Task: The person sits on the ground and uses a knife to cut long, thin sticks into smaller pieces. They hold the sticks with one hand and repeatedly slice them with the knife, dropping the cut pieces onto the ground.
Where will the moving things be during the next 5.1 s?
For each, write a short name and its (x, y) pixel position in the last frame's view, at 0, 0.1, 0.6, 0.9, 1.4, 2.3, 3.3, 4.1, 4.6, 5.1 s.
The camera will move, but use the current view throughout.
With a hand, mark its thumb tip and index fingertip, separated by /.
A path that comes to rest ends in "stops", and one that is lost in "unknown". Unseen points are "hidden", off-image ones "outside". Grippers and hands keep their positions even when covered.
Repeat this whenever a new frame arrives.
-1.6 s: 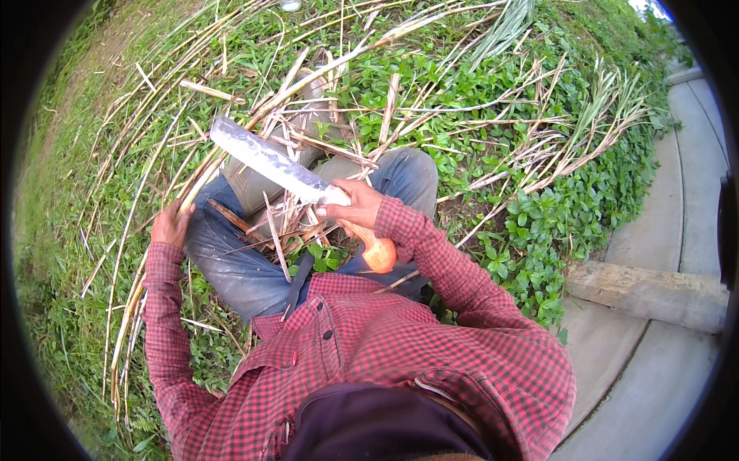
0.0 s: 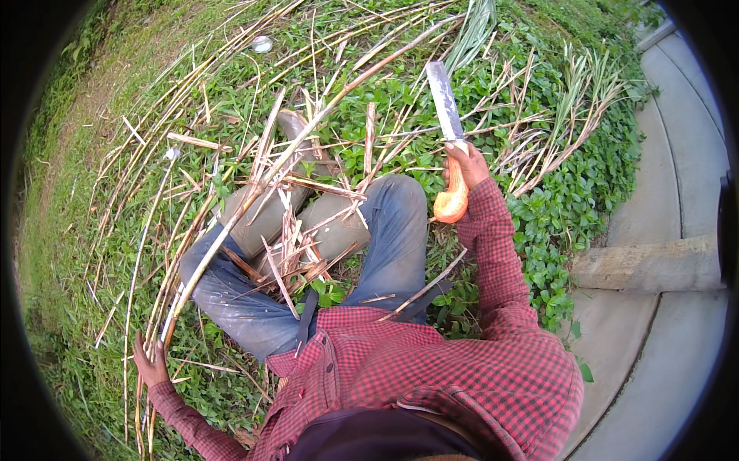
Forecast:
machete with orange handle: (451, 129) (433, 113) (342, 139) (418, 81) (418, 84) (437, 76) (324, 157) (418, 84) (322, 159) (347, 142)
long thin cane stalk: (271, 173) (265, 174) (273, 172) (283, 169) (291, 152) (277, 155) (260, 166) (269, 165) (255, 181) (225, 226)
left hand: (158, 348)/(141, 335) (173, 300)/(166, 294) (188, 300)/(179, 307) (193, 298)/(182, 308) (188, 295)/(180, 303) (195, 290)/(187, 292) (186, 289)/(174, 288) (252, 192)/(238, 199) (236, 216)/(223, 219) (218, 262)/(193, 240)
right hand: (445, 145)/(446, 144) (432, 124)/(433, 125) (354, 145)/(357, 150) (410, 84)/(414, 94) (413, 89)/(416, 96) (431, 86)/(438, 84) (341, 172)/(339, 161) (415, 94)/(420, 91) (334, 173)/(332, 155) (349, 156)/(357, 151)

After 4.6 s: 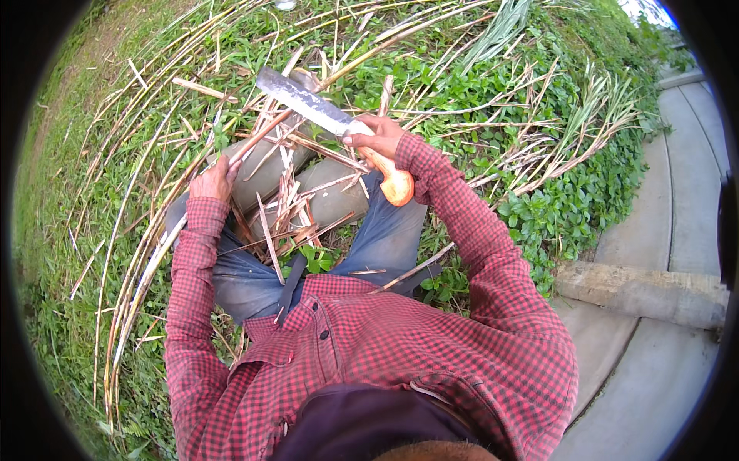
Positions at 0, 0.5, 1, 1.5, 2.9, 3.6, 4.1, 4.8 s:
machete with orange handle: (338, 122) (366, 110) (368, 120) (390, 100) (432, 96) (434, 62) (405, 67) (326, 146)
long thin cane stalk: (263, 133) (224, 174) (236, 177) (253, 149) (276, 126) (287, 121) (280, 123) (269, 124)
left hand: (237, 166)/(222, 167) (209, 211)/(188, 184) (167, 270)/(161, 272) (166, 266)/(155, 270) (185, 228)/(165, 218) (182, 240)/(172, 241) (182, 239)/(174, 239) (173, 232)/(179, 245)
right hand: (349, 138)/(349, 120) (367, 124)/(374, 122) (371, 134)/(376, 134) (386, 114)/(392, 113) (426, 103)/(428, 103) (432, 52)/(429, 60) (403, 64)/(401, 73) (337, 158)/(331, 152)

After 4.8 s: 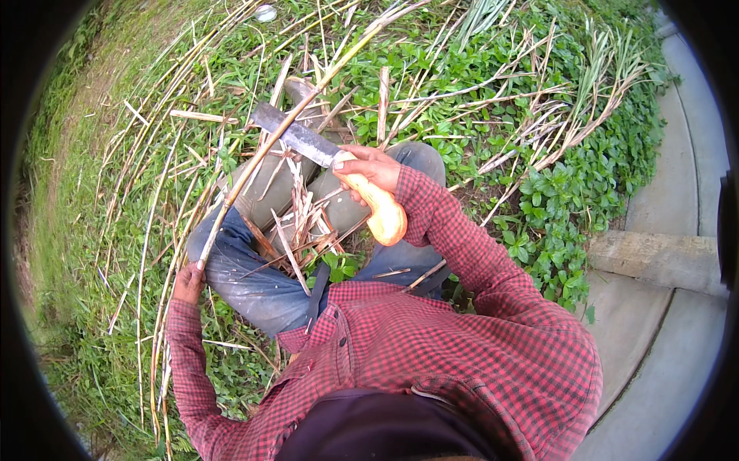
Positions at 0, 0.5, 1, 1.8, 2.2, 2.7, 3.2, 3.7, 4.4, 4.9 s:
machete with orange handle: (327, 154) (463, 113) (451, 124) (406, 45) (336, 124) (309, 172) (389, 45) (369, 101) (385, 92) (300, 193)
long thin cane stalk: (271, 141) (292, 129) (313, 101) (265, 148) (263, 159) (230, 169) (276, 162) (284, 172) (276, 155) (283, 161)
left hand: (198, 262)/(205, 272) (254, 162)/(238, 150) (317, 102)/(306, 107) (193, 291)/(196, 303) (200, 294)/(191, 303) (183, 294)/(175, 306) (213, 296)/(202, 299) (222, 298)/(209, 303) (207, 288)/(202, 302) (197, 283)/(195, 309)
right hand: (339, 164)/(334, 159) (452, 125)/(460, 117) (440, 150)/(459, 127) (400, 47)/(406, 39) (344, 134)/(337, 108) (324, 186)/(306, 153) (387, 52)/(396, 34) (374, 111)/(373, 85) (383, 102)/(391, 80) (309, 213)/(294, 173)

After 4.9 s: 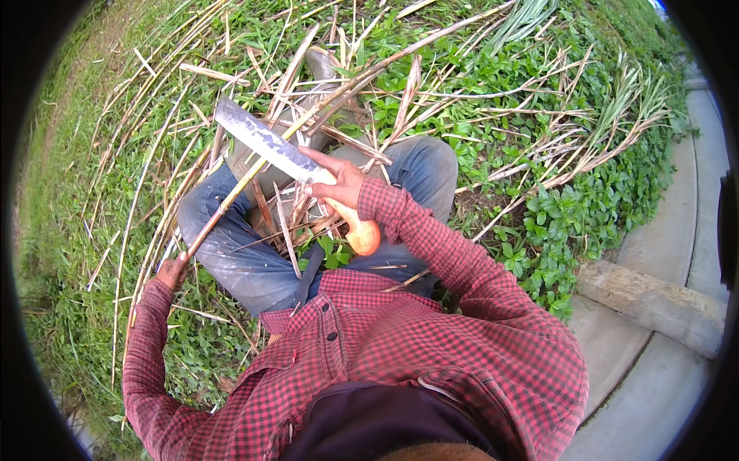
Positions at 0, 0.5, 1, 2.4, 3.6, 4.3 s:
machete with orange handle: (305, 171) (446, 84) (312, 175) (493, 66) (414, 122) (375, 146)
long thin cane stalk: (289, 133) (296, 125) (296, 120) (313, 127) (305, 138) (291, 139)
left hand: (183, 251)/(177, 277) (193, 258)/(182, 269) (183, 254)/(178, 274) (177, 285)/(171, 292) (268, 178)/(263, 192) (245, 194)/(232, 200)
right hand: (311, 192)/(301, 148) (438, 97)/(457, 75) (329, 198)/(325, 147) (487, 72)/(502, 58) (420, 142)/(417, 106) (385, 166)/(380, 128)

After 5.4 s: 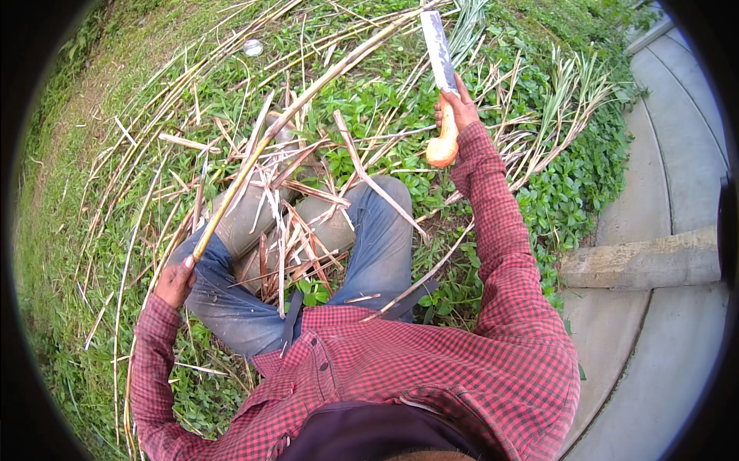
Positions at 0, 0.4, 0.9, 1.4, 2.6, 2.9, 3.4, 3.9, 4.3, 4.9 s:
machete with orange handle: (445, 81) (384, 82) (370, 98) (273, 208) (314, 197) (367, 132) (393, 153) (360, 196) (419, 154) (354, 168)
long thin cane stalk: (266, 139) (255, 146) (243, 162) (237, 165) (278, 200) (280, 174) (294, 200) (286, 209) (285, 204) (272, 187)
left hand: (192, 257)/(191, 286) (182, 270)/(183, 300) (191, 267)/(190, 275) (184, 263)/(182, 289) (203, 306)/(192, 314) (190, 318)/(187, 329) (184, 334)/(177, 334) (189, 330)/(181, 326) (241, 271)/(230, 257) (227, 251)/(218, 254)
right hand: (440, 94)/(451, 76) (386, 97)/(392, 72) (367, 114)/(378, 88) (294, 221)/(280, 183) (324, 220)/(318, 185) (369, 154)/(375, 117) (397, 167)/(398, 146) (371, 209)/(367, 180) (413, 165)/(431, 143) (349, 178)/(362, 150)

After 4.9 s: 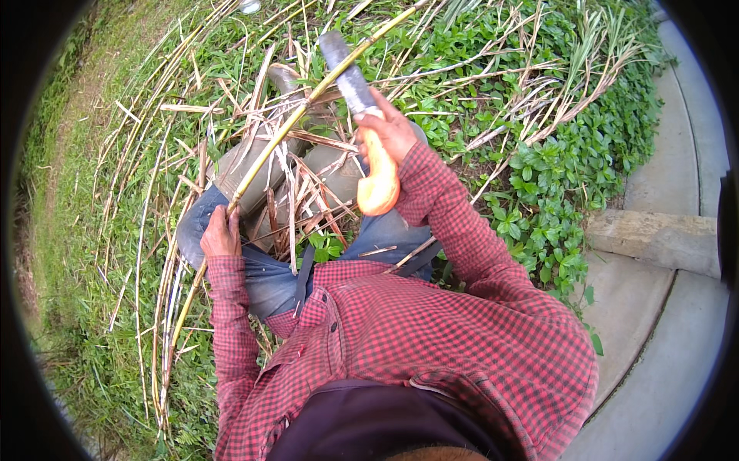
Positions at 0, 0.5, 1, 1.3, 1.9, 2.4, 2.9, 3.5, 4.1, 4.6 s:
machete with orange handle: (364, 112) (340, 132) (445, 79) (398, 45) (335, 94) (276, 155) (312, 150) (335, 127) (354, 118) (334, 131)
long thin cane stalk: (277, 139) (300, 111) (265, 103) (248, 117) (258, 132) (259, 126) (272, 157) (279, 141) (286, 134) (287, 136)
left hand: (235, 211)/(226, 215) (235, 207)/(227, 210) (173, 280)/(168, 284) (174, 285)/(165, 284) (185, 272)/(184, 278) (181, 269)/(181, 290) (193, 280)/(199, 294) (190, 280)/(181, 285) (193, 278)/(185, 283) (197, 287)/(189, 289)
right hand: (358, 122)/(372, 92) (343, 155)/(353, 117) (431, 93)/(459, 71) (396, 58)/(408, 33) (338, 113)/(339, 78) (287, 177)/(274, 137) (319, 168)/(313, 128) (338, 147)/(341, 109) (355, 137)/(361, 100) (340, 157)/(345, 119)

